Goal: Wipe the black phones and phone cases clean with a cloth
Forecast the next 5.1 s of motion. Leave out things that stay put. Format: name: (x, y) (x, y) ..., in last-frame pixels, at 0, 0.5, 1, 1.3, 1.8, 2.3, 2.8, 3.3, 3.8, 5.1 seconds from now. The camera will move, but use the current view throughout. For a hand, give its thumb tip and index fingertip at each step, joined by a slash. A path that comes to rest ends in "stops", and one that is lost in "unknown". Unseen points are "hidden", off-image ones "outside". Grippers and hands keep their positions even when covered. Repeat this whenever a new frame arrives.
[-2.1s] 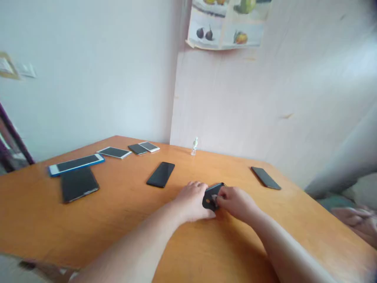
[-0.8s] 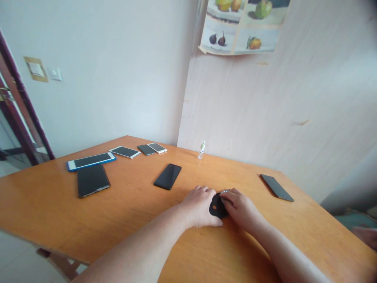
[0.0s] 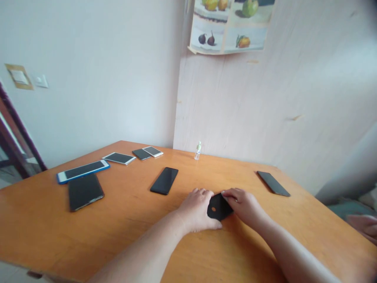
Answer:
black phone case with printed back: (220, 207) (218, 206) (220, 207) (231, 200) (230, 200) (220, 203) (221, 203) (228, 200) (228, 200) (222, 214)
small grey cloth: (224, 193) (223, 198) (223, 197) (218, 199) (209, 203) (214, 207) (216, 208) (211, 209) (211, 211) (226, 198)
left hand: (220, 228)/(215, 202) (217, 227)/(210, 197) (215, 222)/(212, 196) (213, 219)/(211, 200) (214, 221)/(211, 201) (214, 222)/(212, 201) (215, 221)/(212, 201) (213, 221)/(213, 201) (213, 221)/(212, 201) (227, 239)/(217, 208)
right hand: (228, 199)/(222, 199) (227, 198)/(227, 200) (229, 197)/(228, 200) (211, 205)/(206, 205) (216, 206)/(214, 207) (223, 210)/(217, 210) (223, 212)/(221, 215) (221, 219)/(214, 222) (220, 217)/(214, 220) (232, 206)/(229, 192)

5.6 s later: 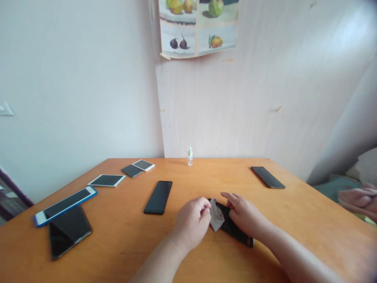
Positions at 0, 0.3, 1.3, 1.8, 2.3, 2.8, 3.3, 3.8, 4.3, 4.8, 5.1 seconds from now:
black phone case with printed back: (232, 226) (224, 219) (219, 223) (219, 226) (219, 224) (225, 218) (226, 216) (223, 219) stops
small grey cloth: (216, 215) (214, 215) (218, 219) (212, 215) (217, 215) (212, 221) (212, 223) (218, 222) (223, 221) (229, 220) (230, 211)
left hand: (206, 212)/(211, 212) (201, 214)/(208, 207) (212, 232)/(213, 205) (218, 237)/(214, 207) (219, 238)/(213, 205) (219, 237)/(214, 213) stops
right hand: (236, 212)/(221, 195) (219, 217)/(214, 214) (224, 222)/(220, 219) (217, 215)/(216, 217) (221, 215)/(222, 217) (219, 222)/(219, 224) (220, 225)/(222, 228) (237, 222)/(232, 224) (246, 221)/(243, 225) (236, 224)/(229, 223) (236, 212)/(233, 213)

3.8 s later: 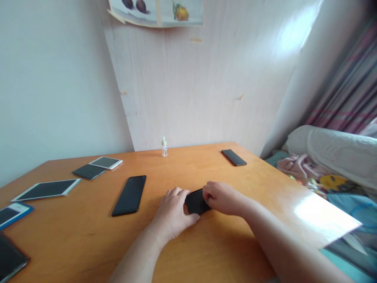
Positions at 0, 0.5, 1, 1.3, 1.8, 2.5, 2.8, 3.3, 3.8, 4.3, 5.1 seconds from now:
black phone case with printed back: (200, 201) (202, 200) (200, 202) (201, 201) (199, 203) (206, 199) (198, 202) (199, 203) (199, 201) (194, 194) (196, 201)
small grey cloth: (196, 205) (200, 203) (205, 201) (206, 192) (193, 197) (197, 204) (199, 208) (196, 197) (195, 203) (207, 183) (195, 191)
left hand: (196, 217)/(192, 196) (197, 216)/(192, 195) (196, 216)/(192, 196) (196, 216)/(191, 194) (196, 217)/(191, 193) (197, 218)/(193, 192) (197, 219)/(191, 190) (195, 217)/(191, 197) (195, 217)/(192, 199) (189, 210)/(182, 194) (191, 190)/(193, 195)
right hand: (212, 201)/(208, 203) (219, 198)/(217, 202) (212, 202)/(206, 203) (211, 192)/(208, 194) (198, 199)/(194, 199) (193, 198)/(191, 201) (206, 206)/(203, 208) (201, 198)/(200, 198) (199, 202)/(198, 201) (210, 180)/(208, 180) (200, 180)/(199, 182)

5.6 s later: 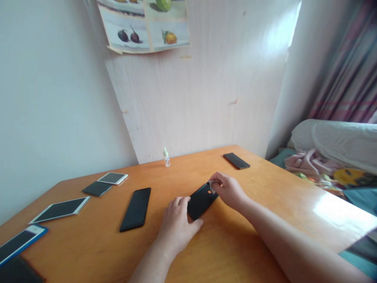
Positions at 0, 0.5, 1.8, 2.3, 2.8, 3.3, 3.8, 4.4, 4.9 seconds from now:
small grey cloth: (212, 186) hidden (202, 191) (200, 195) (209, 191) (208, 204) (212, 194) (201, 205) (201, 207)
right hand: (214, 185)/(210, 185) (208, 198)/(206, 196) (203, 197)/(203, 200) (204, 198)/(203, 198) (215, 195)/(210, 194) (212, 202)/(209, 205) (215, 195)/(212, 194) (207, 206)/(203, 204) (206, 206)/(201, 205)

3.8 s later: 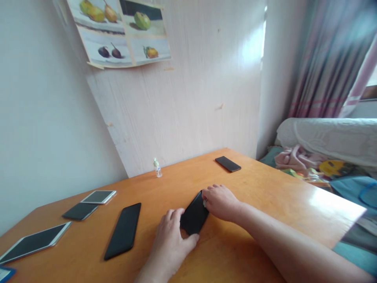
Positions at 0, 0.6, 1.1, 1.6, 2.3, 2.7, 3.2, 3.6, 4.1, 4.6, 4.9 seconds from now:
black phone case with printed back: (195, 214) (192, 216) (193, 216) (198, 208) (200, 197) (192, 208) (193, 206) (194, 206) (194, 207) (195, 207) (191, 208)
small grey cloth: (205, 202) (195, 216) (195, 218) (205, 185) (191, 224) (203, 200) (207, 196) (209, 191) (210, 201) (205, 195) (201, 192)
left hand: (193, 236)/(186, 213) (191, 235)/(186, 214) (193, 236)/(188, 216) (192, 223)/(191, 223) (183, 212)/(184, 220) (183, 213)/(184, 222) (184, 212)/(184, 222) (183, 211)/(184, 221) (184, 211)/(186, 218) (182, 209)/(183, 219) (175, 209)/(176, 210)
right hand: (209, 203)/(206, 203) (201, 217)/(197, 214) (200, 217)/(195, 216) (208, 182)/(205, 181) (186, 210)/(184, 218) (199, 188)/(200, 197) (202, 185)/(206, 193) (204, 181)/(205, 188) (199, 187)/(200, 194) (201, 186)/(196, 187) (200, 181)/(196, 187)

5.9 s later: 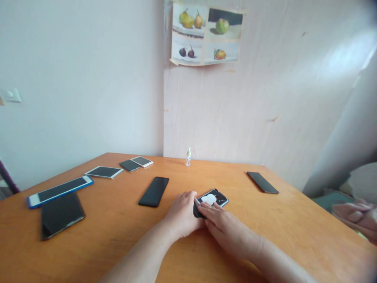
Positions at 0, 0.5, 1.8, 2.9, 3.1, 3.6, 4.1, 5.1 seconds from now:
black phone case with printed back: (211, 202) (209, 202) (206, 206) (207, 206) (208, 205) (208, 206) (209, 210) (209, 210)
small grey cloth: (200, 211) (197, 209) (212, 193) (209, 197) (203, 207) (205, 205) (204, 201) (210, 205)
left hand: (203, 219)/(199, 200) (202, 219)/(199, 199) (205, 224)/(199, 197) (205, 224)/(200, 195) (206, 225)/(200, 194) (210, 223)/(205, 202) (202, 190)/(204, 196) (212, 206)/(210, 206)
right hand: (209, 219)/(196, 208) (205, 221)/(195, 210) (214, 201)/(209, 196) (212, 210)/(205, 204) (213, 208)/(202, 203) (216, 206)/(215, 210) (222, 190)/(222, 197) (215, 197)/(214, 203)

